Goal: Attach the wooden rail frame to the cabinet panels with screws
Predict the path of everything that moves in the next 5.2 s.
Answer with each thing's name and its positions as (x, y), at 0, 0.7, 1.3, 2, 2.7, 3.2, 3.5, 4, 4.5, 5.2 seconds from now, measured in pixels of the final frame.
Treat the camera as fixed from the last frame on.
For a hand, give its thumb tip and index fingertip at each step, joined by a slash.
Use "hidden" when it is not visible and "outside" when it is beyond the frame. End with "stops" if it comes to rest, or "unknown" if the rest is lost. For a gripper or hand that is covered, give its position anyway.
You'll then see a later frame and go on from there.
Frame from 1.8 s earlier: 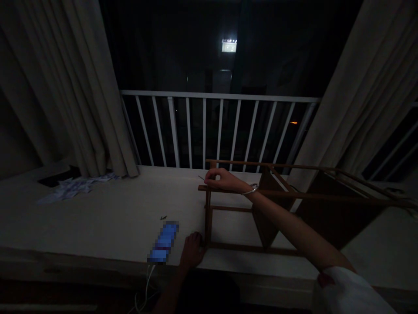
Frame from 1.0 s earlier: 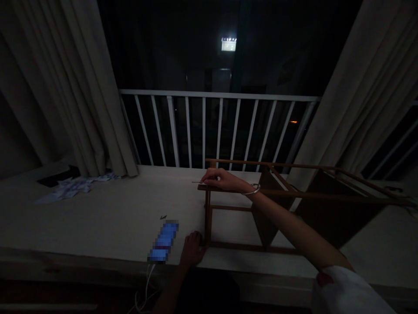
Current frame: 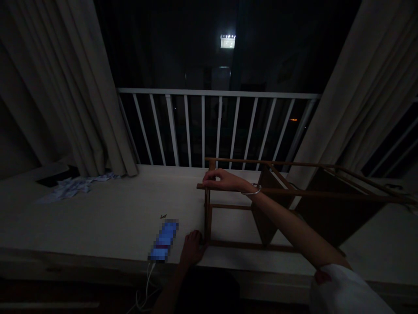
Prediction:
small metal hex key: (207, 186) (210, 182) (212, 180) (209, 178) (208, 178) (204, 177) (202, 177) (199, 179) (198, 181) (198, 184)
right hand: (206, 185)/(205, 187) (208, 183)/(205, 183) (208, 181)/(204, 182) (209, 182)/(208, 182) (209, 181)/(207, 181) (209, 183)/(204, 181) (209, 181)/(203, 181) (209, 182)/(201, 182) (209, 183)/(201, 179) (209, 184)/(202, 182)

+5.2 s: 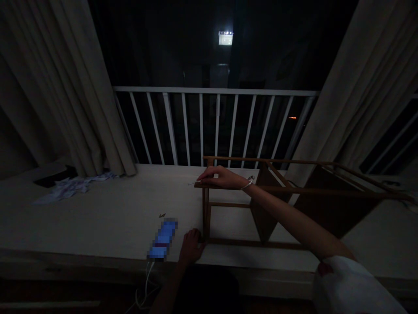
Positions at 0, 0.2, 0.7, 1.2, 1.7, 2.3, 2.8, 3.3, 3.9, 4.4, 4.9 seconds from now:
small metal hex key: (195, 182) (196, 183) (197, 183) (200, 184) (206, 184) (209, 183) (209, 181) (209, 180) (210, 178) (208, 176) (207, 175)

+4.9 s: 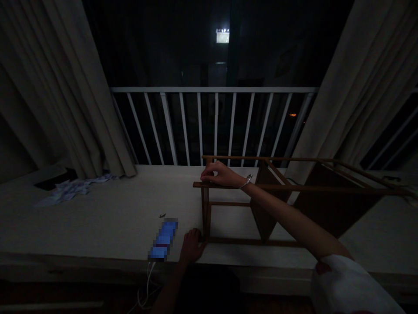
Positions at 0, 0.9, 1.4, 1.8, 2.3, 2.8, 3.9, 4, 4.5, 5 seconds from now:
small metal hex key: (204, 175) (198, 176) (193, 178) (193, 180) (194, 183) (199, 184) (205, 183) (205, 183) (206, 181) (207, 179)

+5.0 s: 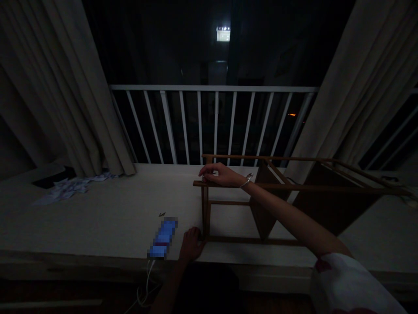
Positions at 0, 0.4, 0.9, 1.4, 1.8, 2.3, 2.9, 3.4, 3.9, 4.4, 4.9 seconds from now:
small metal hex key: (208, 178) (208, 177) (206, 176) (203, 176) (200, 175) (195, 176) (193, 177) (193, 176) (196, 182) (200, 183) (205, 182)

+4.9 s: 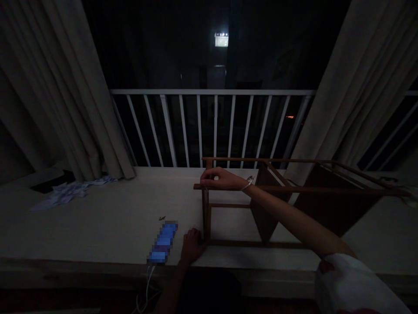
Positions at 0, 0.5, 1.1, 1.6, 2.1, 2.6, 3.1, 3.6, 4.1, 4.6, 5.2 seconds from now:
small metal hex key: (206, 185) (207, 182) (208, 180) (208, 178) (207, 178) (206, 177) (204, 177) (197, 176) (194, 182) (202, 185) (208, 184)

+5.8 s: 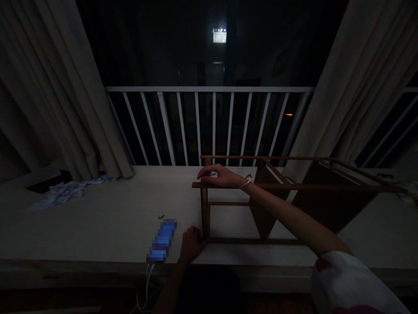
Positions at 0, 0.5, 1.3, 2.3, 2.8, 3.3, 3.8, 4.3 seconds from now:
small metal hex key: (206, 179) (207, 178) (206, 177) (201, 174) (196, 175) (192, 179) (199, 184) (205, 184)

